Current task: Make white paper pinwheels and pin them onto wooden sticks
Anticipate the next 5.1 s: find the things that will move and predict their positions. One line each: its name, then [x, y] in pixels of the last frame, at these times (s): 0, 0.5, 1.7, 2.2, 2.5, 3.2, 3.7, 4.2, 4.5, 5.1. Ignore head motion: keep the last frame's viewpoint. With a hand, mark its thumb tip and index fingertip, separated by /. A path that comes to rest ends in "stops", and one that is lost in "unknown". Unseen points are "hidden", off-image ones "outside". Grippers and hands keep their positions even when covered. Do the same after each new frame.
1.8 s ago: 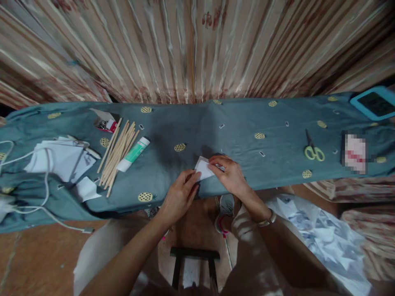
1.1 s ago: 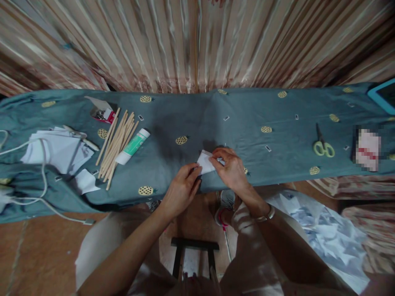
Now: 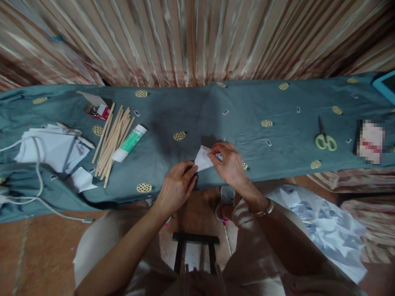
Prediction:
left hand: [195, 176]/[198, 168] [198, 178]/[202, 165] [188, 193]/[194, 177] [190, 190]/[193, 178] [190, 191]/[192, 178] [195, 175]/[195, 162] [200, 172]/[197, 156] [203, 160]/[200, 160] [196, 151]/[196, 147] [195, 157]/[184, 131]
right hand: [210, 154]/[210, 156] [210, 153]/[210, 156] [230, 157]/[234, 142] [206, 164]/[199, 152] [205, 159]/[204, 144] [208, 164]/[209, 145] [212, 167]/[212, 163] [215, 165]/[212, 165] [211, 168]/[208, 162] [217, 162]/[211, 161]

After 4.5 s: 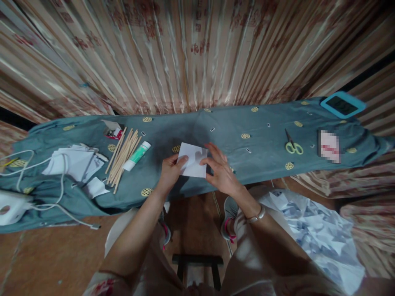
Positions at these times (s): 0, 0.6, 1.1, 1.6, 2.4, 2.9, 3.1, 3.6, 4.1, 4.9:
white paper square: [193, 160] [196, 163] [198, 168] stops
left hand: [190, 157]/[190, 156] [190, 163]/[181, 144] [184, 178]/[193, 168] [193, 177]/[196, 176] [193, 171]/[194, 163] [191, 169]/[192, 161] [191, 169]/[192, 160] [190, 169]/[192, 160] [192, 169]/[195, 167] [192, 169]/[195, 167]
right hand: [203, 171]/[200, 166] [207, 166]/[203, 167] [209, 175]/[205, 171] [208, 175]/[204, 175] [205, 166]/[207, 171] [205, 165]/[210, 170] [205, 165]/[210, 170] [205, 164]/[211, 170] stops

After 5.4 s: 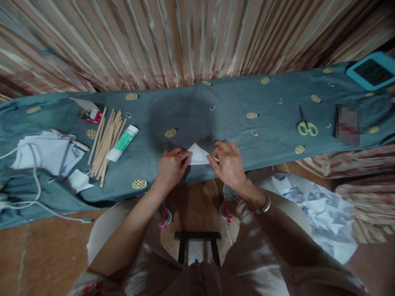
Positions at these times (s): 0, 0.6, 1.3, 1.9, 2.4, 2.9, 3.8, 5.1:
white paper square: [197, 155] [197, 153] [198, 155] [198, 152] [190, 140] [196, 144] [208, 156] [198, 157]
green-handled scissors: [305, 124] [305, 124] [305, 124] [305, 124] [305, 124] [305, 124] [305, 124] [285, 127]
left hand: [188, 158]/[192, 155] [189, 157]/[192, 154] [180, 160]/[182, 155] [176, 159]/[181, 154] [183, 141]/[185, 143] [177, 133]/[180, 137] [208, 143]/[204, 145] [206, 149]/[202, 147]
right hand: [208, 155]/[212, 156] [200, 170]/[191, 161] [227, 171]/[219, 163] [208, 157]/[209, 158] [199, 152]/[202, 153] [203, 151]/[206, 157] [216, 145]/[217, 146] [282, 134]/[291, 133]

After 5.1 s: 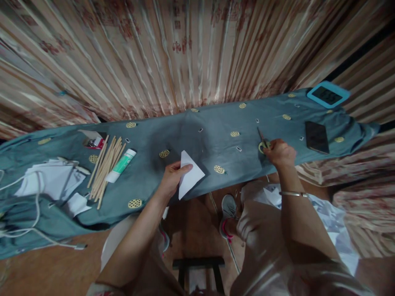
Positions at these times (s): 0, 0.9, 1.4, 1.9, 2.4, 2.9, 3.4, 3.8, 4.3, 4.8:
white paper square: [189, 174] [170, 168] [173, 169] [173, 169] [174, 169] [176, 172] [180, 174] [181, 175] [184, 178] [186, 180]
green-handled scissors: [264, 143] [196, 173] [196, 178] stops
left hand: [194, 166]/[193, 165] [174, 158]/[173, 156] [177, 161]/[176, 159] [177, 162]/[177, 160] [178, 162]/[177, 160] [181, 165]/[180, 160] [186, 168]/[185, 162] [188, 170]/[188, 163] [191, 172]/[191, 165] [193, 173]/[193, 167]
right hand: [264, 149]/[269, 147] [200, 178]/[193, 176] [197, 185]/[190, 179] [196, 185]/[191, 179] [196, 185]/[193, 180] stops

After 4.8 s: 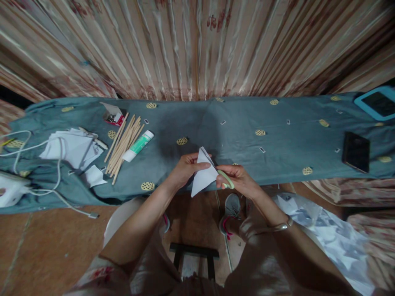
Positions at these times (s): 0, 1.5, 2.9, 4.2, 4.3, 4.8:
white paper square: [204, 172] [194, 160] [197, 156] [199, 155] [199, 154] [194, 142]
green-handled scissors: [218, 171] [231, 150] [231, 150] [227, 150] [228, 151] [225, 152]
left hand: [213, 166]/[213, 159] [197, 150]/[191, 140] [189, 134]/[198, 141] [198, 148]/[196, 148] [200, 151]/[197, 148] [193, 139]/[189, 138]
right hand: [215, 179]/[210, 175] [213, 161]/[209, 156] [201, 154]/[204, 142] [232, 153]/[229, 146] [233, 154]/[231, 148] [224, 155]/[225, 150]

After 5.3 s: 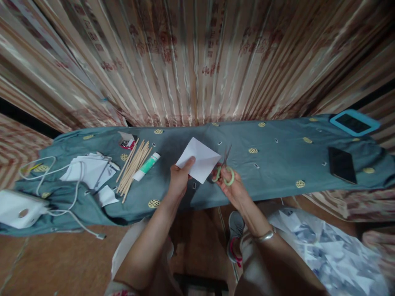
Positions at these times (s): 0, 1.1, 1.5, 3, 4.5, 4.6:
white paper square: [199, 160] [188, 153] [190, 153] [191, 154] [194, 156] [194, 156]
green-handled scissors: [224, 169] [206, 189] stops
left hand: [197, 158]/[193, 161] [188, 153]/[187, 160] [189, 154]/[188, 162] [190, 155]/[188, 164] [192, 157]/[190, 165] [192, 157]/[190, 165]
right hand: [221, 169]/[217, 170] [201, 194]/[196, 193] [199, 196]/[195, 194] [197, 196]/[195, 193] stops

